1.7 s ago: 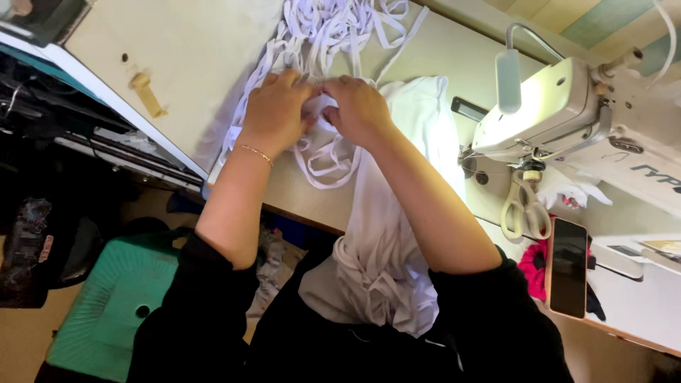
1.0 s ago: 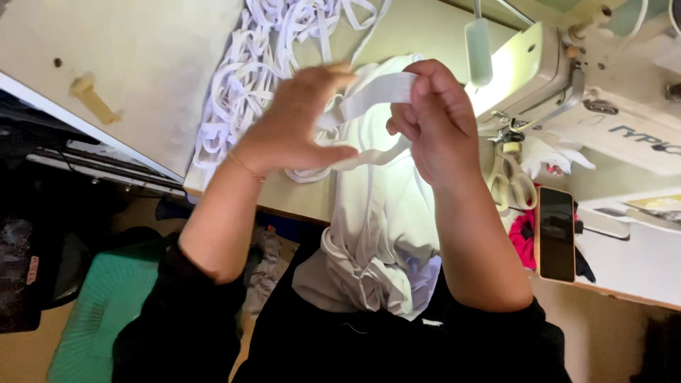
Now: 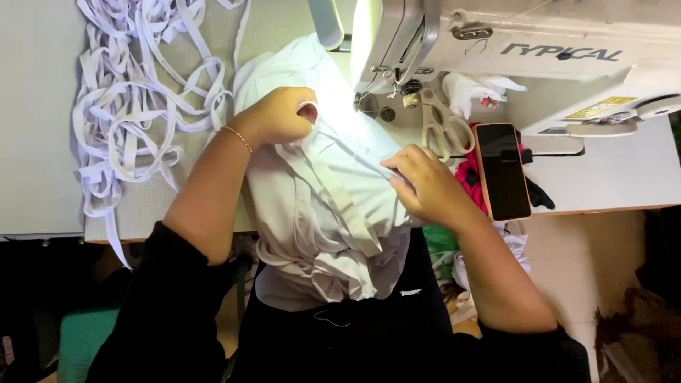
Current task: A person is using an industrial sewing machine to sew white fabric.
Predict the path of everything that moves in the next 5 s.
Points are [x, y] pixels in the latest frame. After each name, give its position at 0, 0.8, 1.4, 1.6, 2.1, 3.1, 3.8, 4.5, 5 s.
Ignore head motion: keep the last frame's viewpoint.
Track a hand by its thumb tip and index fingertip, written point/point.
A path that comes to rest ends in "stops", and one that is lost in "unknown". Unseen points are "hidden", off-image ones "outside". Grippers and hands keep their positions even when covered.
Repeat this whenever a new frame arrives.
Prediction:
white fabric strap: [335, 191] [358, 128] [343, 131] [342, 150] [331, 168] [361, 196] [364, 188] [376, 194] [366, 190]
left hand: [297, 125]/[306, 124] [300, 97]/[307, 88] [316, 138]/[338, 106] [305, 146]/[302, 134] [307, 128]/[307, 132] [331, 130]/[328, 134] [344, 98]/[341, 95] [356, 127]/[347, 121] [327, 154]/[336, 134]
right hand: [391, 182]/[387, 166] [396, 142]/[388, 121] [374, 137]/[354, 130] [375, 165]/[365, 173] [348, 191]/[333, 195] [362, 154]/[365, 143] [379, 122]/[380, 125] [375, 127]/[379, 127] [363, 129]/[365, 130]

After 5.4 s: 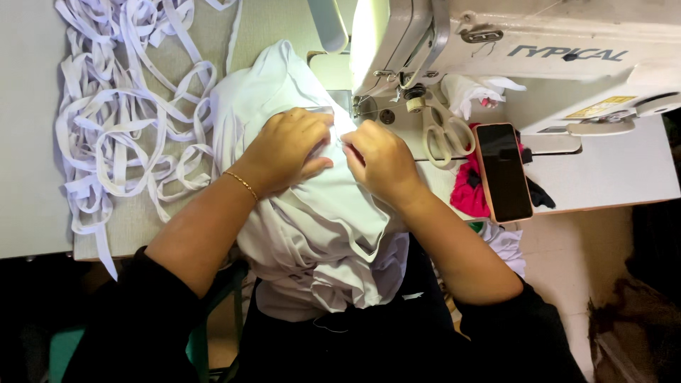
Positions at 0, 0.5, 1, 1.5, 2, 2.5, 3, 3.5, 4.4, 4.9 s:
white fabric garment: [314, 197] [314, 197] [314, 198] [315, 198] [318, 197] [320, 196] [321, 190] [319, 183] [314, 180] [320, 176]
white fabric strap: [367, 218] [367, 228] [351, 229] [352, 234] [353, 234] [352, 240] [343, 234] [337, 221] [334, 216] [336, 211]
left hand: [332, 160]/[323, 140] [338, 154]/[336, 140] [338, 151]/[324, 151] [339, 155]/[339, 125] [338, 157]/[337, 122] [333, 159]/[329, 117] [333, 150]/[334, 115] [340, 122]/[339, 106] [344, 122]/[356, 90] [339, 116]/[346, 98]
right hand: [348, 144]/[347, 144] [353, 156]/[348, 147] [353, 178]/[350, 167] [352, 175]/[353, 145] [350, 184]/[351, 144] [349, 185]/[348, 136] [347, 187]/[347, 139] [344, 173]/[351, 122] [343, 169]/[359, 116] [353, 167]/[362, 116]

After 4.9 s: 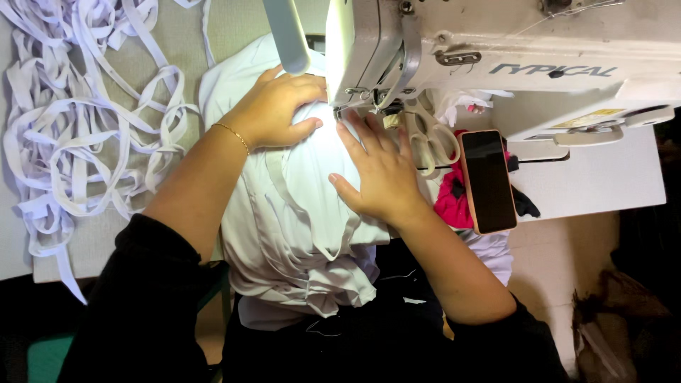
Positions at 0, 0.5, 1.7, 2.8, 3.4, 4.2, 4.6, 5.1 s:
white fabric garment: [298, 186] [294, 185] [296, 191] [305, 194] [285, 181] [225, 169] [168, 138] [181, 162]
white fabric strap: [314, 223] [313, 217] [314, 217] [328, 260] stops
left hand: [317, 124]/[325, 104] [322, 125]/[328, 93] [335, 135]/[332, 93] [293, 206]/[249, 175] [260, 68]/[254, 62] outside/[104, 1] [299, 211]/[311, 161] [238, 286]/[235, 268]
right hand: [332, 177]/[341, 124] [323, 184]/[341, 129] [327, 185]/[345, 135] [350, 202]/[372, 160] [349, 192]/[326, 163] [354, 230]/[367, 226] [331, 269]/[338, 233] [336, 300]/[344, 290]

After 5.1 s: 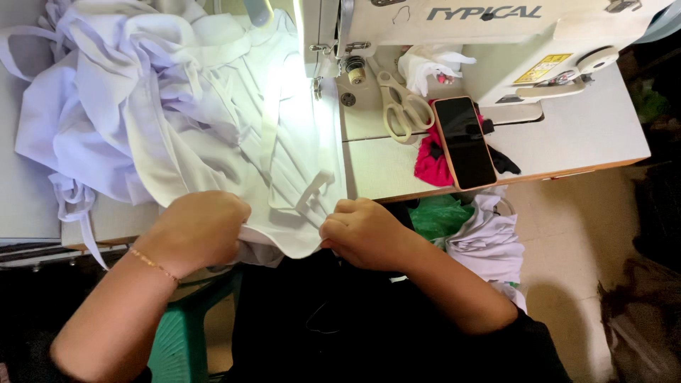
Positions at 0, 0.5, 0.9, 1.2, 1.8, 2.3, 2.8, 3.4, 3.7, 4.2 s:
white fabric garment: [181, 122] [174, 121] [170, 133] [170, 139] [175, 138] [178, 138] [178, 140] [179, 136] [181, 133] [181, 140]
white fabric strap: [309, 191] [309, 191] [309, 191] [303, 176] [300, 168] [316, 198] [319, 186] [320, 185] [326, 182] [320, 180]
left hand: [235, 240]/[233, 227] [210, 179]/[209, 149] [288, 189]/[281, 166] [302, 192]/[296, 188] [301, 190]/[297, 191] [338, 265]/[343, 260] [319, 236]/[320, 232] [349, 240]/[340, 230] [298, 201]/[285, 183] [324, 196]/[330, 169]
right hand: [321, 241]/[330, 237] [317, 265]/[322, 242] [317, 243]/[325, 236] [324, 204]/[338, 206] [359, 180]/[363, 182] [366, 192]/[360, 184] [347, 209]/[341, 198] [333, 205]/[340, 213] [334, 209]/[331, 211] [338, 202]/[332, 191]

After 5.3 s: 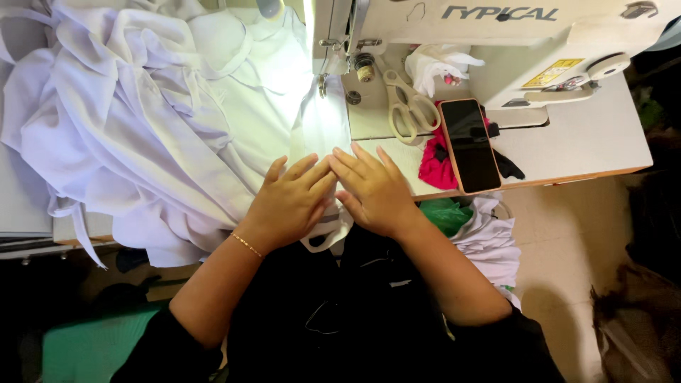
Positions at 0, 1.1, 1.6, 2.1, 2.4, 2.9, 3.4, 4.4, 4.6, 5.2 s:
white fabric garment: [181, 128] [184, 130] [178, 133] [172, 124] [173, 124] [174, 121] [169, 111] [167, 113] [171, 115] [173, 116]
white fabric strap: [330, 154] [326, 161] [318, 162] [313, 133] [308, 104] [315, 94] [307, 134] [314, 179] stops
left hand: [329, 202]/[337, 173] [316, 210]/[329, 193] [324, 209]/[332, 184] [317, 200]/[333, 169] [316, 175]/[332, 147] [318, 174]/[327, 147] [310, 140]/[320, 117] [303, 172]/[310, 153] [305, 204]/[283, 192] [304, 187]/[282, 200]
right hand: [334, 193]/[329, 160] [331, 227]/[330, 190] [335, 225]/[331, 181] [332, 219]/[332, 174] [330, 195]/[332, 154] [330, 188]/[333, 148] [323, 151]/[327, 118] [354, 198]/[357, 189] [336, 195]/[335, 180] [361, 214]/[368, 209]

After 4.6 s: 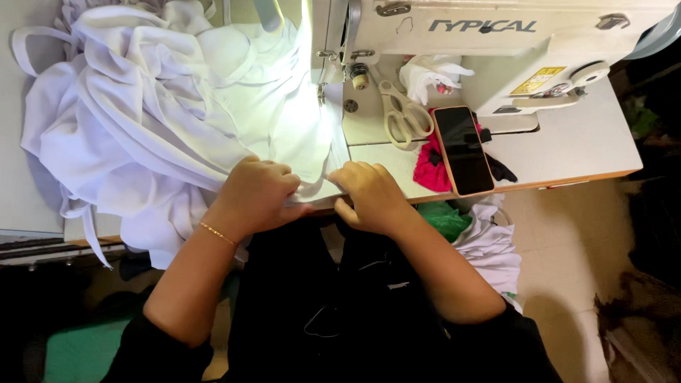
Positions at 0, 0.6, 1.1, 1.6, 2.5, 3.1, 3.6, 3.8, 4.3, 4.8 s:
white fabric garment: [181, 122] [184, 123] [186, 122] [187, 134] [185, 131] [186, 135] stops
white fabric strap: [314, 176] [314, 176] [314, 176] [329, 151] [322, 151] [323, 146] [326, 147] [326, 149] [332, 146] [329, 144]
left hand: [306, 207]/[286, 196] [306, 189]/[285, 203] [237, 192]/[216, 168] [325, 190]/[317, 177] [339, 206]/[333, 182] [337, 203]/[338, 167] [334, 211]/[328, 195] [331, 210]/[320, 190] [333, 208]/[327, 178] [335, 215]/[335, 188]
right hand: [337, 198]/[336, 183] [361, 216]/[367, 211] [324, 200]/[337, 195] [355, 183]/[351, 181] [343, 199]/[340, 192] [346, 207]/[344, 193] [340, 205]/[335, 170] [342, 211]/[335, 184] [343, 215]/[336, 191] [339, 214]/[333, 181]

